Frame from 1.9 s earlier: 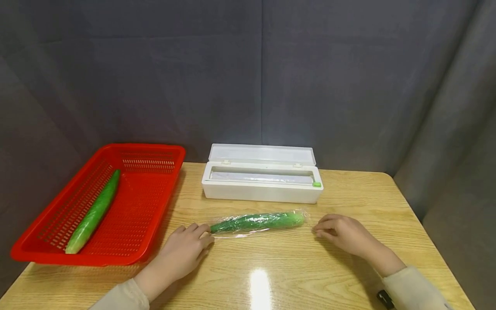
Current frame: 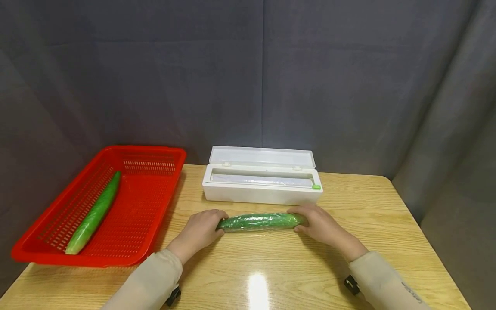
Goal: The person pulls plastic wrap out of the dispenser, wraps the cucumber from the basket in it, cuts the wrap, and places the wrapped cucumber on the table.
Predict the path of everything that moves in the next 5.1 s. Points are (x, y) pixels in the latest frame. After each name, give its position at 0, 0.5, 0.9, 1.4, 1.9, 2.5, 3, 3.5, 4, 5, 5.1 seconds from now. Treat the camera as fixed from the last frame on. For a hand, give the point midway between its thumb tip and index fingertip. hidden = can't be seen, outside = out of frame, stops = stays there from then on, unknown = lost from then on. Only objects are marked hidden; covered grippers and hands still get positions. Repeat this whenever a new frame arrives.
green cucumber in clear film: (261, 220) (260, 220) (260, 220) (261, 225) (261, 227) (260, 228) (261, 226) (261, 226) (262, 232) stops
left hand: (229, 221) (227, 219) (228, 218) (230, 223) (227, 223) (230, 224) (230, 222) (230, 221) (227, 222) (219, 213) (217, 211)
right hand: (289, 217) (291, 215) (291, 215) (293, 223) (291, 228) (294, 229) (298, 222) (298, 222) (301, 220) (317, 211) (317, 211)

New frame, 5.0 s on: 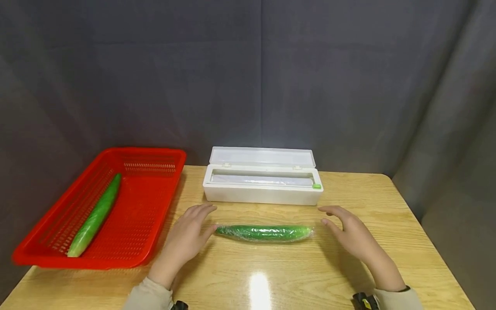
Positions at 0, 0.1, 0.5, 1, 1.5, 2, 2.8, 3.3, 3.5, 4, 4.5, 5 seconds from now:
green cucumber in clear film: (263, 232) (263, 232) (263, 232) (263, 232) (263, 232) (262, 233) (262, 232) (269, 231) (277, 227) (317, 223) (363, 225) (380, 223)
right hand: (317, 211) (318, 211) (320, 211) (300, 216) (279, 222) (272, 228) (273, 229) (281, 227) (289, 224) (326, 221) (367, 227) (383, 226)

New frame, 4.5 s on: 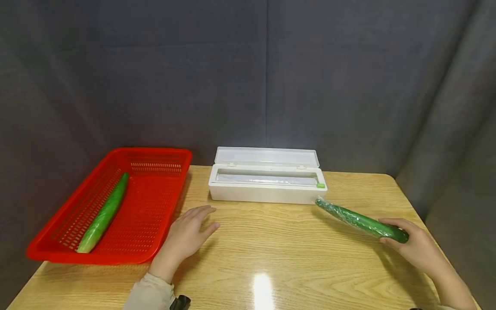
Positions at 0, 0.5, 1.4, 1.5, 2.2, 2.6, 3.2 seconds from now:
green cucumber in clear film: (367, 224) (384, 222) (384, 230) (384, 230) (377, 227) stops
left hand: (220, 213) (221, 214) (227, 219) (228, 220) (226, 236) (213, 230) (214, 208)
right hand: (371, 225) (387, 225) (386, 226) (385, 225) (358, 206) (353, 206) (349, 199)

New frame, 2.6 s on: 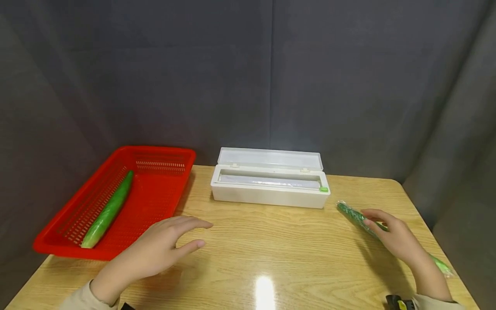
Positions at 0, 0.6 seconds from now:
left hand: (213, 230) (215, 208)

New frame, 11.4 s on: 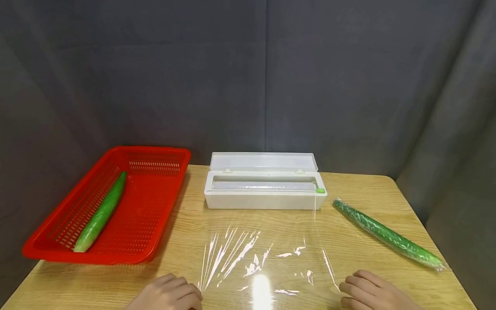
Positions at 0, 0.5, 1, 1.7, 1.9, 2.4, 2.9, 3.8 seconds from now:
left hand: (205, 302) (209, 304) outside outside (197, 308) (204, 296) (191, 265) (153, 188)
right hand: (338, 300) (324, 309) outside outside outside (331, 308) (320, 292) (321, 284)

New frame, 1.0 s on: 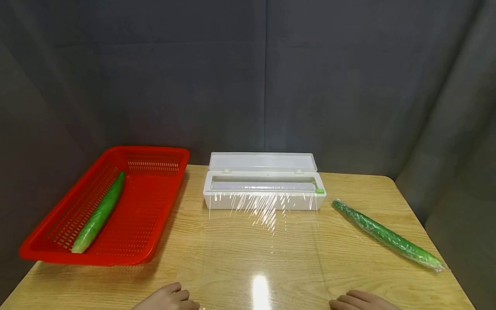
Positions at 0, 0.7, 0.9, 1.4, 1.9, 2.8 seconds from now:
left hand: outside outside (196, 309) (203, 297) (190, 266) (152, 189)
right hand: outside outside outside (331, 309) (320, 292) (320, 285)

